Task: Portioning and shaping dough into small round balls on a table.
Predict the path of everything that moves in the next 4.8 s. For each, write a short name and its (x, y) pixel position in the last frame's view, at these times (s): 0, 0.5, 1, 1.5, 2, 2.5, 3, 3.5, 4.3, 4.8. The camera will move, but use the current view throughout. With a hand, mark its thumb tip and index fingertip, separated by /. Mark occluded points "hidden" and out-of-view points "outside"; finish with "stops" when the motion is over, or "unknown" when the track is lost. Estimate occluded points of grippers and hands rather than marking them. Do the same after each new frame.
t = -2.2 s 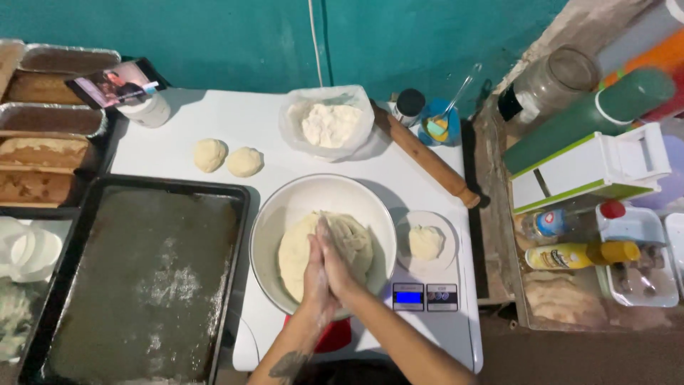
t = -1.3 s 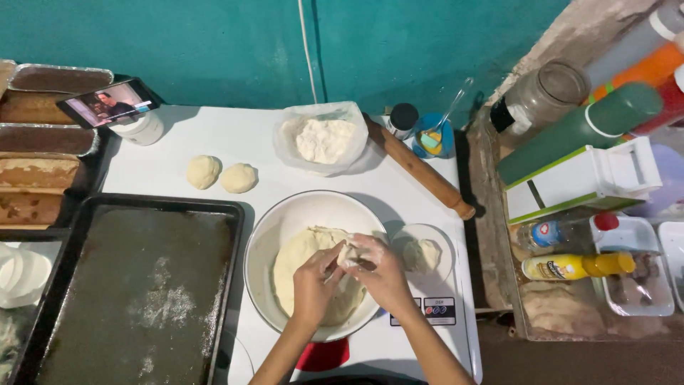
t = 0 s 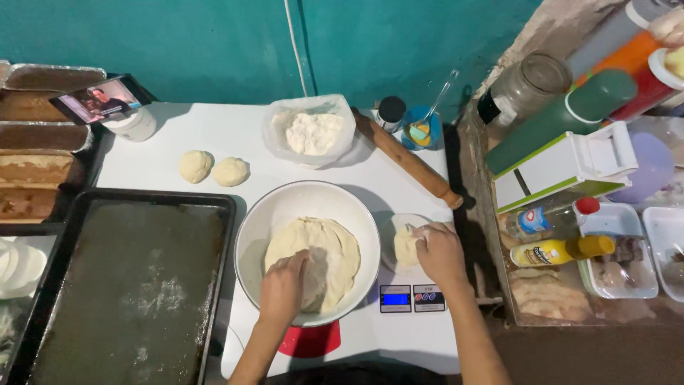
dough ball: (406, 247) (406, 247) (406, 247) (405, 241) (424, 235) (415, 238) (406, 241) stops
left hand: (306, 269)/(302, 251) (286, 276)/(299, 244) (285, 277)/(294, 245) (326, 258)/(326, 243) (411, 243)/(414, 229) (425, 250)/(421, 234) (410, 267)/(412, 238) (377, 334)/(392, 305) (303, 276)/(301, 258) (287, 268)/(286, 249)
right hand: (421, 241)/(416, 238) (312, 287)/(303, 273) (317, 290)/(315, 285) (405, 230)/(417, 222) (425, 238)/(424, 228) (401, 217)/(409, 197) (331, 259)/(317, 251) (326, 261)/(316, 250) (309, 265)/(310, 256) (351, 249)/(343, 242)

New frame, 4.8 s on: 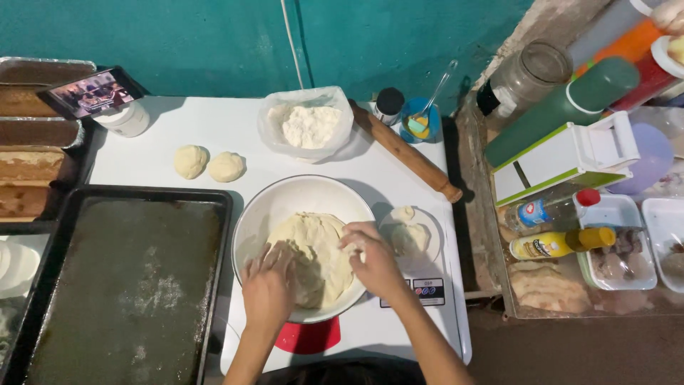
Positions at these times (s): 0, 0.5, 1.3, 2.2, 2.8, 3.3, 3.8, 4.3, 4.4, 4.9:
dough ball: (409, 240) (409, 240) hidden (409, 239) (421, 239) (421, 239) (421, 239) (414, 239) (424, 235) (318, 279)
small dough piece: (404, 214) (402, 214) (360, 252) hidden hidden hidden hidden hidden hidden hidden
left hand: (288, 269)/(287, 250) (309, 255)/(302, 249) (355, 260)/(356, 244) (407, 255)/(400, 232) (410, 240)/(412, 228) (363, 227)/(360, 222) (291, 258)/(282, 260) (295, 262)/(286, 270) (302, 265)/(290, 254) (321, 288)/(323, 247)
right hand: (353, 249)/(344, 242) (406, 213)/(413, 208) (367, 257)/(365, 244) (316, 281)/(316, 260) (319, 284)/(321, 263) (321, 288)/(315, 276) (353, 270)/(351, 259) (404, 245)/(406, 225) (417, 235)/(421, 221) (363, 257)/(336, 246)

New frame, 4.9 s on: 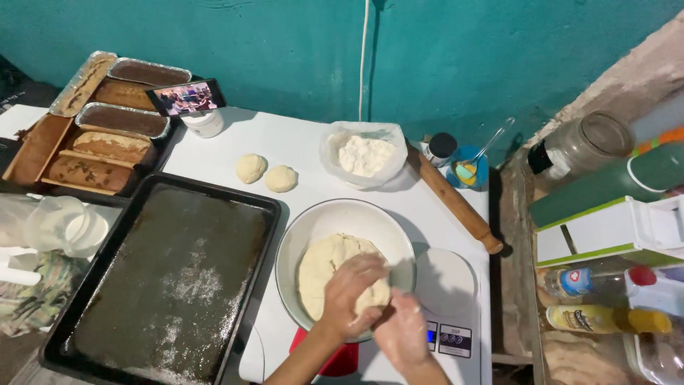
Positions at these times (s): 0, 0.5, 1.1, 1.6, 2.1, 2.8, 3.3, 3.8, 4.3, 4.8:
dough ball: (372, 294) (382, 256) (341, 276) (341, 281) (322, 269) (333, 295) (344, 258) (310, 249) (296, 225) (255, 137)
left hand: (376, 302)/(378, 265) (338, 281)/(353, 253) (299, 261)/(338, 258) (332, 305)/(324, 268) (281, 259)/(337, 258) (319, 271)/(340, 287) (285, 257)/(307, 227) (273, 227)/(331, 227) (293, 213)/(299, 212) (256, 128)/(252, 132)
right hand: (405, 285)/(379, 270) (376, 248)/(381, 232) (346, 299)/(364, 256) (408, 259)/(352, 254) (302, 266)/(321, 255) (311, 237)/(339, 206) (377, 229)/(343, 229) (295, 253)/(312, 215) (323, 224)/(340, 200) (356, 204)/(351, 205)

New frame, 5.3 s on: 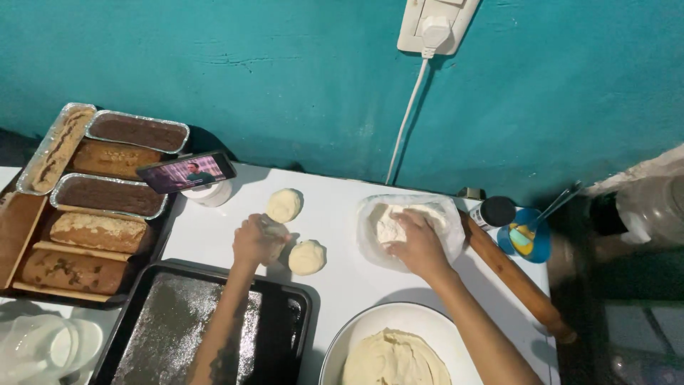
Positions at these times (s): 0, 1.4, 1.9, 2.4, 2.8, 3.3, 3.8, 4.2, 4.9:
large dough mass: (394, 361) (394, 361) (394, 361) outside outside outside outside outside outside
left hand: (291, 235)/(261, 212) (402, 350)/(417, 321) outside (377, 362)/(374, 336) (379, 346)/(388, 338) outside/(431, 373) (427, 379)/(414, 352) outside/(420, 356) outside/(420, 365)
right hand: (387, 246)/(394, 217) (433, 378)/(431, 351) outside/(427, 369) (395, 379)/(418, 345) (391, 372)/(406, 343) (396, 354)/(400, 333) outside/(451, 370) outside/(432, 373) (433, 373)/(423, 347)

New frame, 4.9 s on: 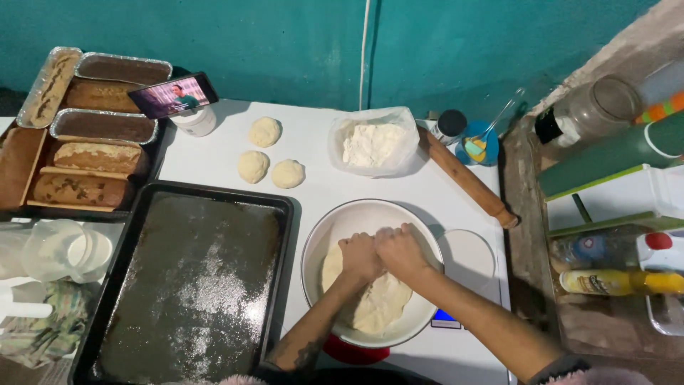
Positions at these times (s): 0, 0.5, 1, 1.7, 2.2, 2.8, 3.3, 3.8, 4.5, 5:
dough ball: hidden (408, 288) (401, 252) (373, 256) (397, 280) (369, 289) (379, 297) (399, 296) (370, 279) (368, 273)
left hand: (387, 264)/(377, 247) (372, 251)/(372, 237) (369, 285)/(379, 220) (346, 230)/(370, 234) (352, 252)/(395, 258) (328, 257)/(387, 253) (390, 321)/(400, 281) (387, 334)/(393, 258) (326, 254)/(369, 238) (338, 247)/(369, 248)
right hand: (386, 248)/(377, 229) (392, 287)/(390, 278) (404, 262)/(390, 238) (374, 266)/(414, 223) (375, 277)/(396, 283) (350, 300)/(354, 267) (380, 285)/(367, 273) (375, 307)/(375, 301) (362, 296)/(376, 269) (367, 289)/(380, 258)

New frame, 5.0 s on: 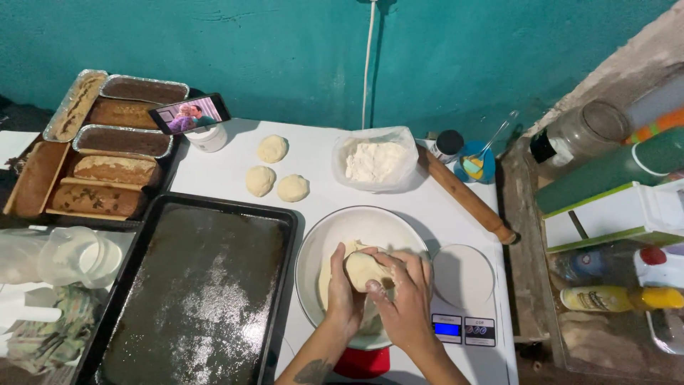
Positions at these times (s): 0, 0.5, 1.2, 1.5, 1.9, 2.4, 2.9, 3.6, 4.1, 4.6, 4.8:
dough ball: (366, 272) (359, 274) (393, 276) (393, 281) (378, 289) (378, 294) (391, 314) (464, 276) (481, 281) stops
left hand: (337, 247)/(368, 249) (379, 269)/(375, 254) (417, 308)/(404, 267) (403, 287)/(381, 244) (347, 269)/(377, 271) (342, 278)/(384, 262) (339, 284)/(367, 262) (361, 295)/(376, 289) (351, 290)/(354, 279) (354, 292)/(357, 280) (361, 291)/(362, 280)
right hand: (364, 285)/(377, 256) (366, 300)/(375, 272) (408, 248)/(399, 259) (416, 261)/(398, 264) (364, 296)/(382, 254) (406, 298)/(397, 281) (396, 327)/(391, 284) (447, 288)/(461, 252) (365, 315)/(374, 310) (379, 309)/(373, 298) (406, 302)/(401, 287)

